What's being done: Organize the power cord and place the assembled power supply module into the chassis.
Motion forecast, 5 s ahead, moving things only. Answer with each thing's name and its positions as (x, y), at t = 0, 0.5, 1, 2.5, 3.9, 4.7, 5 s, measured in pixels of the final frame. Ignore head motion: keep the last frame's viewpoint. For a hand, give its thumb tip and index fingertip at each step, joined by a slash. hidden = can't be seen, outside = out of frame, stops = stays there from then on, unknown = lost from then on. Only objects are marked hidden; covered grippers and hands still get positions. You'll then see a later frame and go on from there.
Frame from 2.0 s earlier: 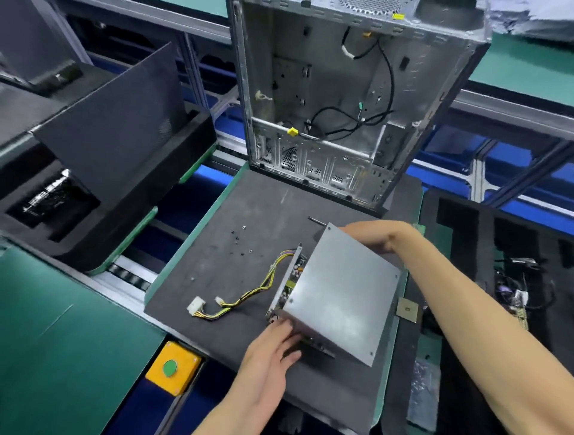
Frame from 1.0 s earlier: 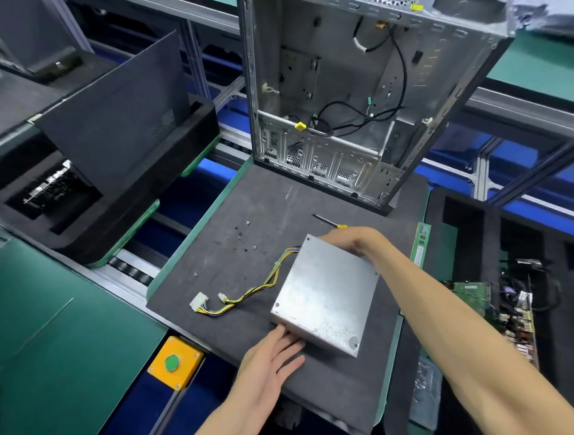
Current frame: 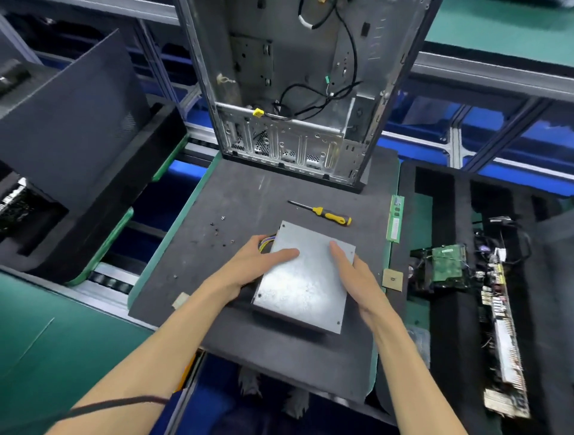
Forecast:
gray metal power supply with cables: (305, 277) (303, 273) (293, 295) (296, 295) (305, 289) (294, 288) (296, 282)
left hand: (299, 252)/(277, 239) (287, 273)/(265, 234) (251, 270)/(257, 258) (262, 261)/(264, 241) (308, 324)/(325, 259) (255, 296)/(248, 291) (256, 282)/(254, 280)
right hand: (330, 240)/(324, 251) (360, 243)/(352, 222) (334, 293)/(347, 255) (337, 278)/(345, 254) (349, 263)/(340, 242) (339, 281)/(343, 256) (341, 274)/(344, 250)

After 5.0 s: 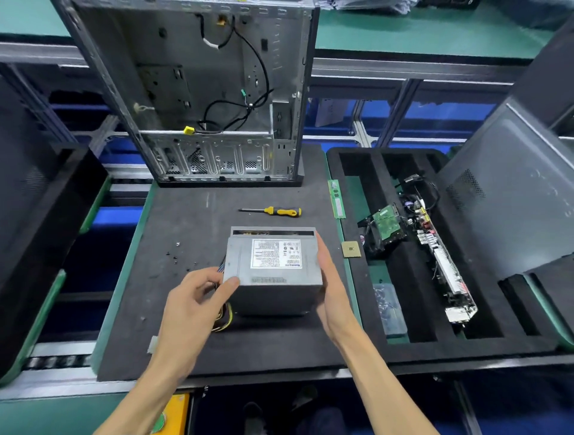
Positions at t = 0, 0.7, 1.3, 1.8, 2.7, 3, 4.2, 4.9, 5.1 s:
left hand: (235, 283)/(234, 282) (247, 252)/(241, 240) (245, 244)/(240, 237) (247, 249)/(243, 238) (246, 243)/(243, 243) (246, 244)/(242, 243) (248, 245)/(244, 236) (247, 243)/(248, 240) (247, 250)/(248, 245)
right hand: (310, 249)/(305, 231) (302, 247)/(299, 230) (302, 241)/(296, 239) (301, 244)/(294, 230) (298, 243)/(292, 238) (294, 245)/(290, 232) (249, 295)/(264, 246) (248, 293)/(261, 248) (269, 255)/(270, 229)

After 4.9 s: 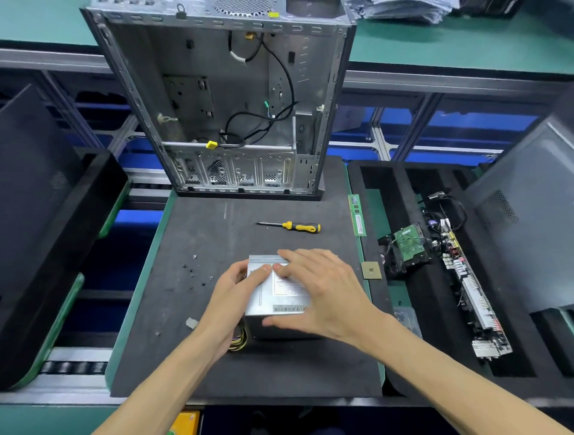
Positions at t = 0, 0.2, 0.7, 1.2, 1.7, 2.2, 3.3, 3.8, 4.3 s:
gray metal power supply with cables: (287, 291) (289, 298) (296, 298) stops
left hand: (267, 266)/(267, 261) (267, 274)/(267, 267) (273, 277)/(270, 269) (272, 273)/(267, 272) (264, 270)/(273, 270) (265, 271)/(270, 271) (265, 271)/(277, 267) (265, 272)/(272, 271) (263, 265)/(268, 272)
right hand: (267, 321)/(281, 271) (291, 282)/(292, 253) (311, 275)/(307, 269) (312, 273)/(312, 269) (312, 272)/(308, 262) (314, 271)/(311, 271) (317, 264)/(307, 269) (309, 274)/(307, 268) (309, 268)/(309, 271)

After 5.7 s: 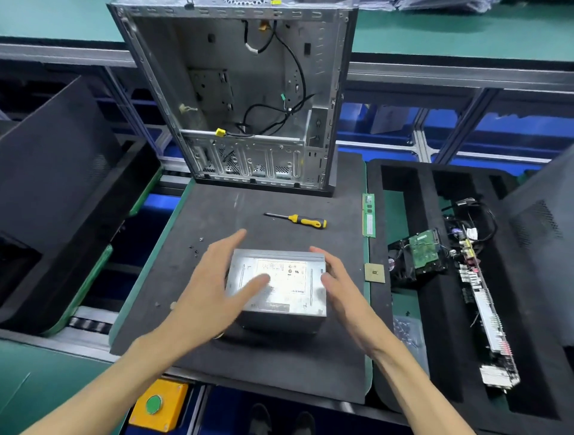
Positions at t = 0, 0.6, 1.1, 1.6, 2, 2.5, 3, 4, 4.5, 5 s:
gray metal power supply with cables: (278, 289) (277, 291) (278, 289) (279, 289) (278, 290) (289, 294) (279, 287) (277, 293) stops
left hand: (267, 278)/(249, 233) (242, 272)/(256, 270) (248, 266)/(255, 265) (248, 284)/(236, 271) (214, 284)/(228, 272) (231, 295)/(236, 291) (236, 273)/(234, 261) (226, 286)/(223, 308) (224, 297)/(222, 286) (221, 308)/(225, 306)
right hand: (308, 278)/(308, 251) (299, 280)/(301, 251) (302, 281)/(296, 259) (303, 276)/(301, 256) (311, 267)/(300, 262) (335, 260)/(314, 264) (324, 262)/(309, 253) (304, 271)/(300, 261) stops

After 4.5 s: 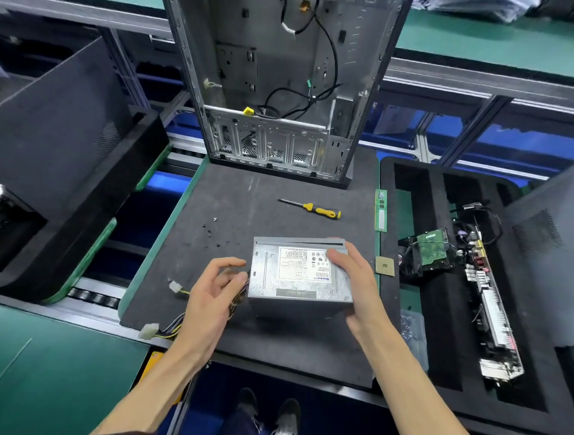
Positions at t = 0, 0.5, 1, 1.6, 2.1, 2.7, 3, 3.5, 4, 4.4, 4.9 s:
left hand: (249, 275)/(246, 264) (247, 284)/(251, 283) (246, 280)/(252, 287) (267, 242)/(280, 244) (268, 247)/(276, 247) (288, 258)/(278, 246) (289, 255)/(273, 251) (290, 280)/(272, 244) (289, 280)/(274, 250) (294, 279)/(275, 249) (297, 314)/(290, 246)
right hand: (326, 253)/(320, 245) (325, 252)/(319, 243) (325, 251)/(318, 246) (325, 251)/(317, 244) (323, 248)/(315, 244) (322, 249)/(316, 245) (322, 249)/(318, 245) (324, 246)/(320, 244) (323, 268)/(325, 231) (325, 257)/(320, 247) (326, 258)/(320, 247)

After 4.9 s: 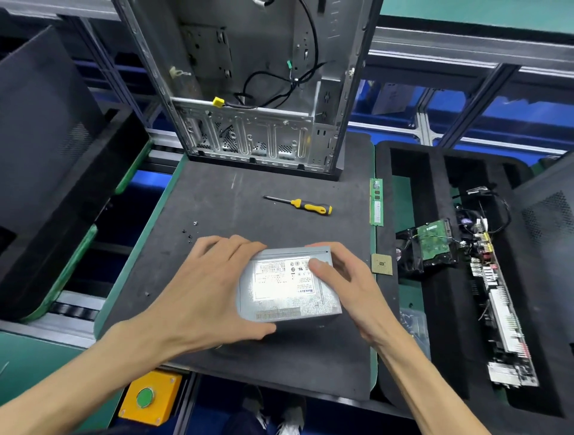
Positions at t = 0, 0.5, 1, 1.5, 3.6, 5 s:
gray metal power supply with cables: (283, 286) (281, 285) (285, 283) (283, 278) (302, 278) (288, 304)
left hand: (276, 337)/(269, 256) (251, 348)/(247, 242) (246, 327)/(236, 257) (256, 319)/(248, 251) (299, 326)/(282, 258) (251, 291)/(248, 285)
right hand: (310, 268)/(305, 253) (291, 314)/(315, 243) (294, 308)/(312, 246) (289, 292)/(312, 238) (276, 331)/(243, 370) (319, 280)/(310, 248)

